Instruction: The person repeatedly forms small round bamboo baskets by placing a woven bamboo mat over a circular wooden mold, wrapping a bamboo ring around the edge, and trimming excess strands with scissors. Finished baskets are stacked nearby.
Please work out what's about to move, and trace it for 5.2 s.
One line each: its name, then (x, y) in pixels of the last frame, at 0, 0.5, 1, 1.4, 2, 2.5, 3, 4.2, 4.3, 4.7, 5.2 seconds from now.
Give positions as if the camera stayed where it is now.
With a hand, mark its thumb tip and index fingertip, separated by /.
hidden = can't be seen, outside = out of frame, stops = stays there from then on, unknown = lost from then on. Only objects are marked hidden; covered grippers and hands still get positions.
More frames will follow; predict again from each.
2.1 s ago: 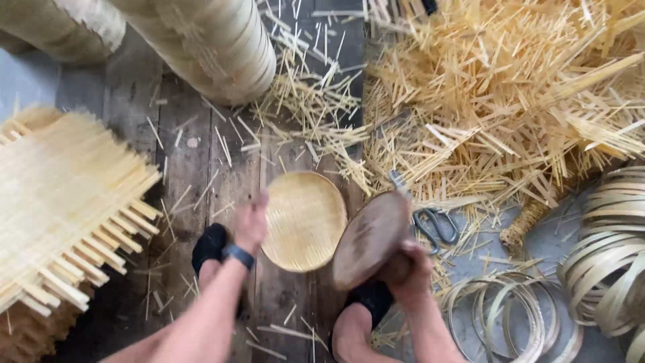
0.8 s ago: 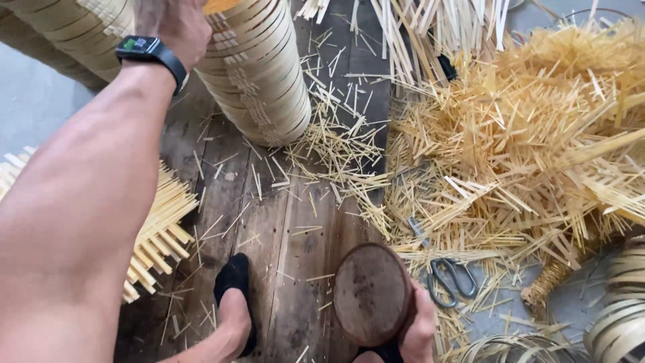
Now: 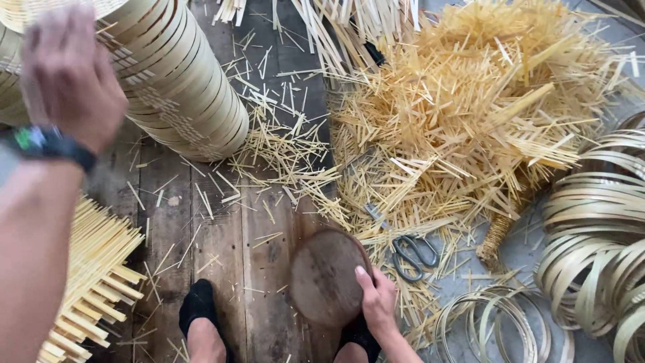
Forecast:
round wooden mold: (330, 276) (296, 242) (296, 242) hidden hidden hidden hidden hidden hidden hidden hidden
woven bamboo mat: (89, 262) (52, 254) (13, 244) (290, 244) (291, 247) (297, 248) (297, 246) (296, 240) stops
thin bamboo ring: hidden hidden hidden hidden hidden hidden hidden (507, 269) (454, 241) (353, 286) outside
left hand: (94, 58)/(96, 27) (94, 341)/(97, 304) outside/(56, 357) (301, 313)/(292, 318) (246, 254)/(240, 244) (253, 251)/(234, 239) (297, 296)/(310, 252) (323, 281)/(316, 235) (318, 239)/(312, 213) (296, 226)/(311, 235) (293, 228)/(298, 280)
right hand: (356, 272)/(358, 279) (341, 276)/(331, 285) (344, 270)/(333, 275) (389, 253)/(354, 246) (342, 277)/(343, 265) (344, 280)/(349, 262) (343, 280)/(346, 264) (489, 324)/(486, 315) (458, 308)/(448, 296) (338, 263)/(340, 225) (308, 283)/(307, 281)

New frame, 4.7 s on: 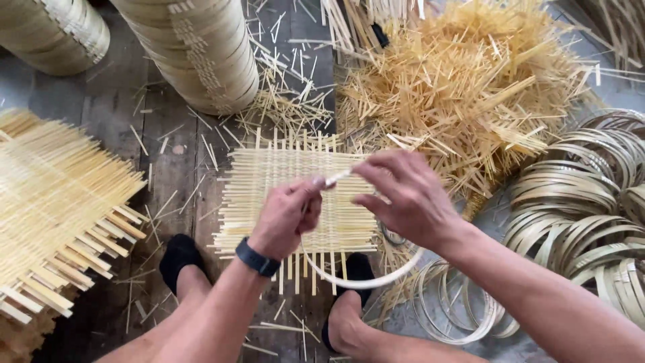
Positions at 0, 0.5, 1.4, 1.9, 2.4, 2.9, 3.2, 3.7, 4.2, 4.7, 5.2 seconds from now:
thin bamboo ring: (365, 230) (362, 298) (311, 207) (314, 220) (305, 204) (297, 214) (295, 213) (297, 214) (300, 215) (307, 209) (300, 213)
left hand: (314, 181)/(325, 191) (312, 182)/(313, 228) (251, 165)/(253, 193) (263, 177)/(261, 197) (243, 182)/(253, 195) (254, 207)/(251, 203) (254, 211)/(251, 208) (255, 210)/(251, 206) (258, 208)/(251, 205) (301, 175)/(304, 168) (298, 173)/(301, 175)
right hand: (356, 207)/(362, 172) (326, 226)/(326, 224) (388, 177)/(362, 187) (378, 174)/(372, 195) (360, 185)/(348, 189) (341, 204)/(343, 196) (339, 205)/(341, 200) (341, 205)/(344, 200) (343, 206)/(346, 202) (279, 258)/(288, 215) (312, 199)/(307, 183)

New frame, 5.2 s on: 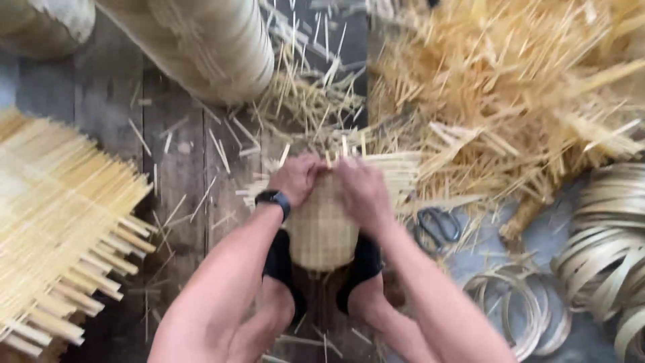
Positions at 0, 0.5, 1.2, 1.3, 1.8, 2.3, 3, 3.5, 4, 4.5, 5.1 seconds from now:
round wooden mold: hidden hidden hidden hidden (318, 210) (322, 211) (316, 229) (325, 230) (331, 240) (327, 244) (330, 240)
woven bamboo mat: (322, 214) (323, 221) (324, 234) (340, 228) (332, 178) (332, 184) (322, 229) (331, 233) (338, 244) stops
thin bamboo ring: (322, 217) (321, 224) (319, 220) (329, 207) (318, 212) (321, 213) (313, 231) (323, 233) (326, 242) stops
metal scissors: (433, 227) (433, 227) (433, 227) (433, 227) (424, 231) (428, 273) (417, 259) (382, 240) (395, 230) stops
left hand: (321, 167)/(325, 169) (316, 161)/(311, 172) (321, 182)/(297, 185) (335, 186)/(305, 186) (321, 246)/(312, 224) (330, 241)/(335, 192) (328, 248)/(316, 201) (338, 253)/(329, 206) (333, 263)/(339, 214) (343, 240)/(287, 188) (350, 258)/(323, 216)
right hand: (336, 201)/(332, 183) (353, 170)/(345, 173) (523, 299)/(518, 292) (481, 292)/(480, 287) (426, 245)/(437, 229) (421, 288)/(422, 289) (389, 259)/(389, 264) (388, 257)/(397, 241) (401, 237)/(408, 230) (399, 235)/(404, 228) (399, 230)/(403, 226)

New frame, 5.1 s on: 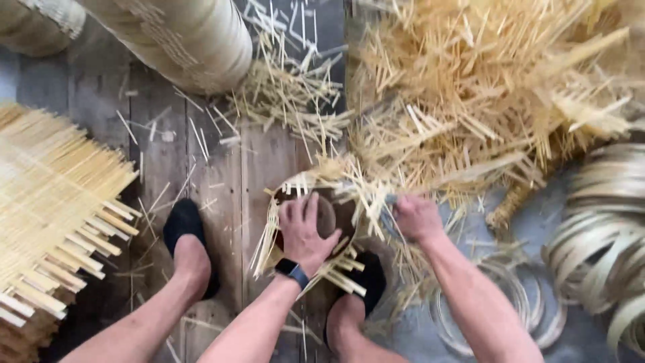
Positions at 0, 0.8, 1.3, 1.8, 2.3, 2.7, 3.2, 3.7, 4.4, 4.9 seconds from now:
round wooden mold: (319, 216) (321, 219) (323, 219) (319, 218) (313, 216) (314, 220) (311, 219) (316, 222) (311, 225) (319, 231)
woven bamboo mat: (317, 216) (318, 220) (320, 219) (317, 219) (311, 217) (313, 221) (310, 219) (315, 223) (310, 226) (319, 232)
thin bamboo ring: (314, 217) (317, 220) (320, 220) (317, 220) (311, 218) (313, 222) (310, 219) (315, 223) (310, 226) (319, 231)
metal scissors: (384, 204) (387, 223) (375, 207) (371, 198) (375, 203) (378, 205) (374, 204) (372, 209) (407, 199) (422, 214)
left hand: (339, 234)/(311, 193) (345, 231)/(298, 195) (335, 241)/(315, 189) (330, 245)/(327, 194) (330, 244)/(324, 193) (317, 249)/(331, 203) (333, 241)/(321, 195) (325, 249)/(332, 208) (318, 253)/(328, 217) (301, 178)/(294, 189)
right hand: (394, 210)/(398, 207) (411, 239)/(411, 227) (387, 222)/(404, 207) (396, 213)/(401, 204) (393, 222)/(402, 207) (383, 206)/(386, 200) (379, 216)/(393, 200) (384, 221)/(392, 202) (395, 203)/(409, 208) (368, 219)/(370, 207)

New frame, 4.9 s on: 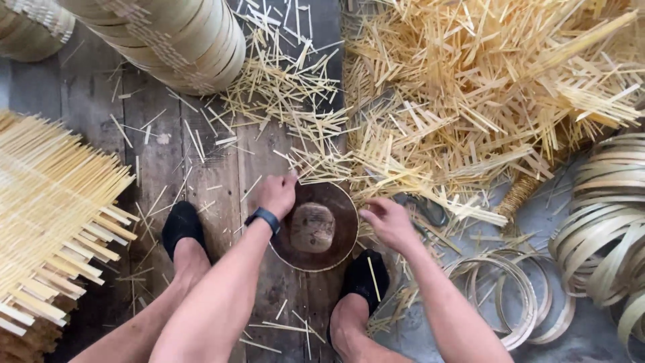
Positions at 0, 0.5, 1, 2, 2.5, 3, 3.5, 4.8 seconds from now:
round wooden mold: (313, 227) (318, 234) (308, 209) (311, 231) (311, 222) (307, 217) (311, 229) (342, 241)
woven bamboo mat: (313, 228) (318, 235) (308, 209) (310, 232) (312, 228) (307, 221) (298, 213) hidden
thin bamboo ring: (313, 227) (318, 234) (308, 212) (310, 231) (312, 226) (307, 220) (298, 216) hidden
metal scissors: (421, 208) (421, 208) (403, 210) (415, 206) stops
left hand: (295, 173)/(289, 184) (315, 184)/(309, 186) (327, 251)/(340, 245) (268, 223)/(265, 219) (274, 234)/(280, 234) (285, 243)/(287, 238) (273, 211)/(277, 202) (221, 70)/(236, 66)
right hand: (364, 214)/(366, 201) (350, 209)/(353, 209) (409, 223)/(427, 206) (353, 231)/(352, 232) (356, 227)/(349, 228) (347, 228)/(349, 228) (312, 249)/(337, 205) (373, 248)/(367, 218)

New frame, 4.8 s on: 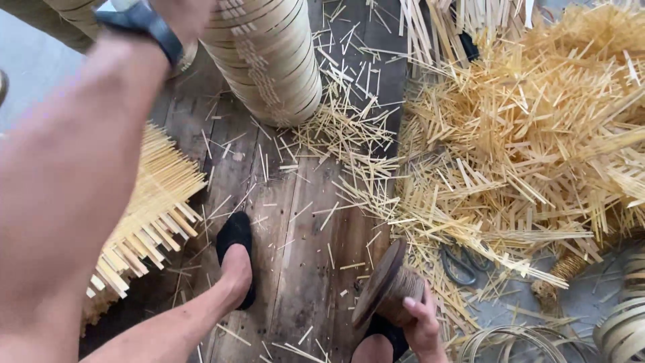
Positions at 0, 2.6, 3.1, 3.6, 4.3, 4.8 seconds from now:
round wooden mold: (389, 288) hidden (372, 287) (341, 271) (355, 245) (355, 245)
tall stack of bamboo baskets: (264, 61) (188, 19) (201, 47) stops
left hand: (311, 126)/(324, 124) (256, 99)/(268, 76) (316, 204)/(309, 204) (271, 245)/(269, 225) (166, 223)/(166, 208) (160, 59)/(170, 72)

